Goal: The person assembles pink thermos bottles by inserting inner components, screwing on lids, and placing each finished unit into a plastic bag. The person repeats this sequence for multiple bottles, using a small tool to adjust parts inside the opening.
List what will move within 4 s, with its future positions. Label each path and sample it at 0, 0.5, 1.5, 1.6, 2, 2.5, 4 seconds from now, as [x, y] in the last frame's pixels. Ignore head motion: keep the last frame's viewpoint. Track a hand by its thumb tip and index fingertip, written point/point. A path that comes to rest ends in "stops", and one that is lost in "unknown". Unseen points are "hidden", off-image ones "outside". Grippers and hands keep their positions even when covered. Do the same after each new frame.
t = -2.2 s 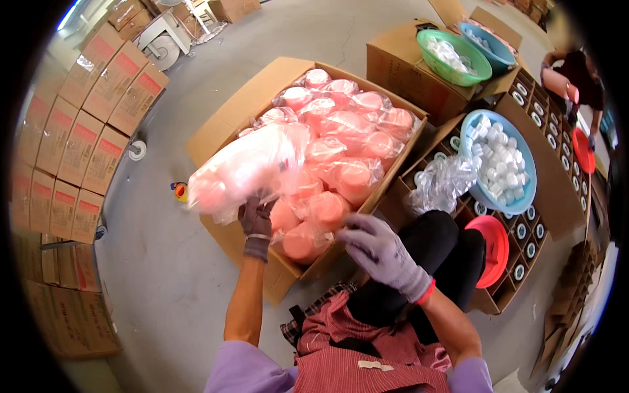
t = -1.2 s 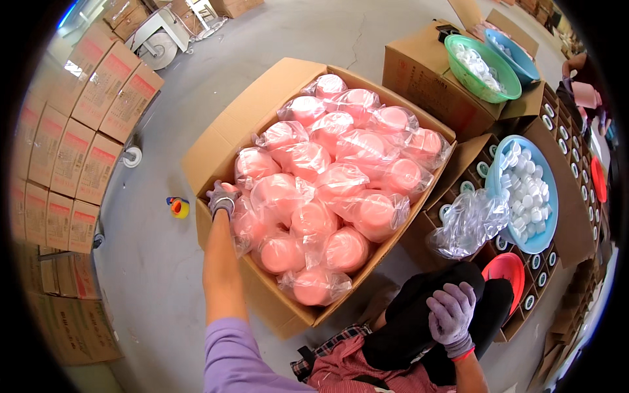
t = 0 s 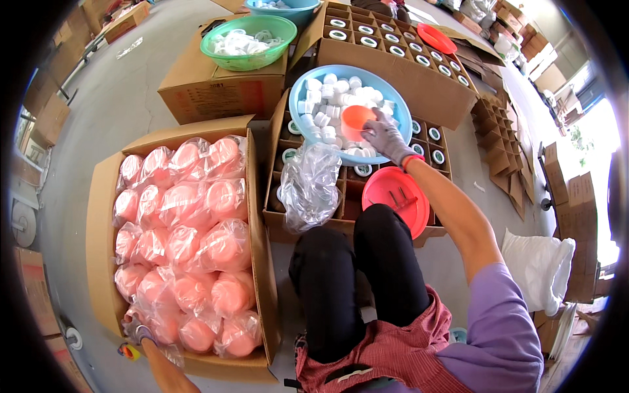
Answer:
pink thermos body with handle: [136, 320] [99, 279] [446, 268] [437, 258] [391, 254] [374, 257] [370, 245]
small knife with a pale handle: hidden [392, 216] [452, 233] [450, 271] [415, 298] [416, 319] [419, 325]
left hand: [132, 313]/[123, 321] [62, 322]/[55, 306] [424, 302]/[437, 245] [424, 293]/[453, 248] [404, 290]/[424, 270] [392, 286]/[400, 276] [398, 298]/[378, 275]
right hand: [362, 135]/[364, 129] [398, 167]/[397, 162] [464, 240]/[454, 237] [467, 278]/[461, 268] [427, 301]/[427, 295] [410, 304]/[411, 320] [429, 301]/[418, 324]

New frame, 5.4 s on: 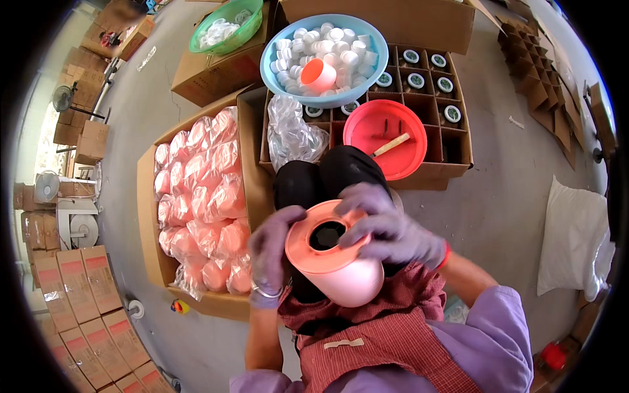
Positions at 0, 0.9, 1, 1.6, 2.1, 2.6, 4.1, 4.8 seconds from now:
pink thermos body with handle: [339, 265] [333, 255] [333, 255] [333, 255] [333, 255] [333, 255] [274, 277] [276, 237]
pink base cap with black center plug: [327, 236] [309, 229] [286, 183] [355, 141] [374, 135] stops
silver glass thermos liner: [452, 114] [452, 114] [452, 114] [452, 114] [451, 114] [435, 77] [289, 274] [314, 252]
left hand: [263, 231]/[281, 211] [302, 263]/[305, 210] [270, 214]/[284, 181] [313, 211]/[324, 187] [303, 189]/[311, 163] [303, 151]/[307, 134] [273, 271]/[265, 252] [250, 238]/[249, 217]
right hand: [358, 238]/[356, 223] [334, 213]/[327, 176] [316, 194]/[313, 146] [360, 138]/[361, 128] [446, 119]/[448, 106] [446, 106]/[457, 66] [294, 313]/[253, 255] [349, 282]/[347, 240]

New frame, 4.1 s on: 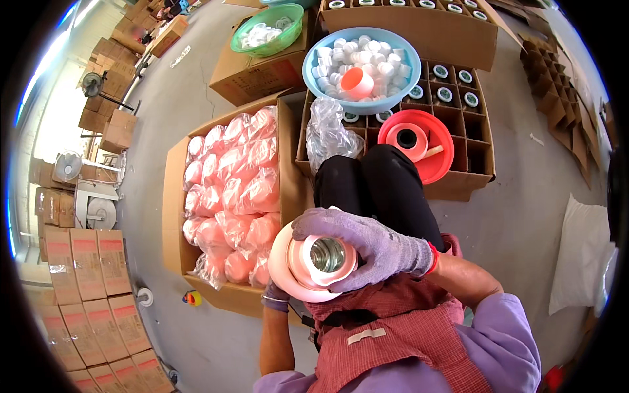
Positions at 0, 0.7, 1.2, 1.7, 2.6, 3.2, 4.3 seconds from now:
pink thermos body with handle: [310, 260] [320, 216] [379, 237] [376, 240] [376, 240] [383, 255] [396, 203]
pink base cap with black center plug: [406, 141] [406, 141] [410, 144] [374, 132] [354, 199] [378, 231] [452, 195]
silver glass thermos liner: [326, 255] [354, 234] [373, 219] [372, 221] [372, 221] hidden hidden
left hand: [301, 263]/[295, 244] [291, 219]/[289, 202] [362, 212]/[360, 197] [391, 175]/[372, 114] [356, 230]/[353, 190] [357, 242]/[358, 215] [379, 218]/[377, 192]
right hand: [331, 291]/[301, 227] [381, 270]/[384, 227] [412, 147]/[398, 136] [378, 118]/[356, 110] [395, 149]/[387, 152] [365, 228]/[346, 204] [434, 171]/[416, 155]

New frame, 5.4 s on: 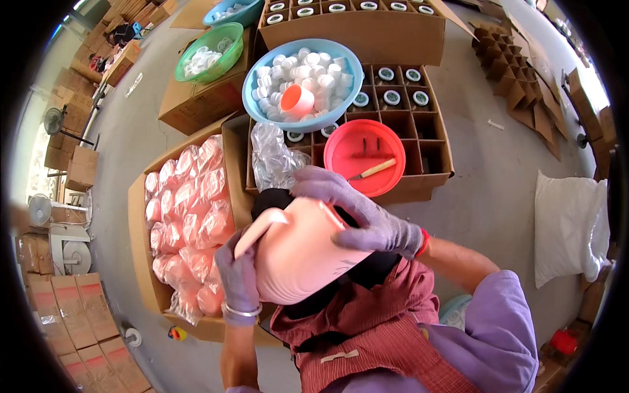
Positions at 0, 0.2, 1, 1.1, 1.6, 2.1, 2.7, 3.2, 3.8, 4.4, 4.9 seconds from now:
pink thermos body with handle: [305, 251] [295, 226] [267, 242] [269, 239] [262, 239] [288, 259] [334, 272] [285, 258] [241, 197] [234, 181] [228, 180]
pink cup-shaped thermos lid: [297, 100] [297, 100] [297, 100] [297, 100] [297, 100] [297, 100] [297, 100] [297, 100] [297, 100] [297, 100] [273, 145]
pink base cap with black center plug: [341, 218] [346, 200] [287, 222] [291, 219] [287, 223] [313, 243] [350, 236] [248, 229] hidden hidden hidden
red-handled two-prong wrench: [371, 151] [371, 151] [366, 151] [368, 151] [315, 218] [339, 232] [352, 208] [354, 140] [354, 140] [354, 140] hidden
white plastic stopper: hidden hidden hidden hidden hidden hidden hidden hidden [291, 141] [273, 148] hidden
left hand: [253, 241]/[258, 232] [252, 233]/[251, 219] [207, 244]/[218, 244] [211, 239]/[221, 238] [222, 234]/[226, 228] [263, 250]/[262, 239] [284, 277]/[276, 260] [248, 275]/[254, 263] [243, 243]/[245, 232] [241, 224]/[239, 209] [234, 224]/[236, 206]
right hand: [334, 230]/[304, 182] [331, 199]/[310, 164] [370, 158]/[370, 149] [370, 155]/[369, 146] [316, 222]/[305, 217] [333, 254]/[330, 234] [341, 217]/[355, 215] [347, 132]/[352, 123] [290, 146]/[286, 112] [269, 125]/[275, 99] [278, 168]/[273, 117]

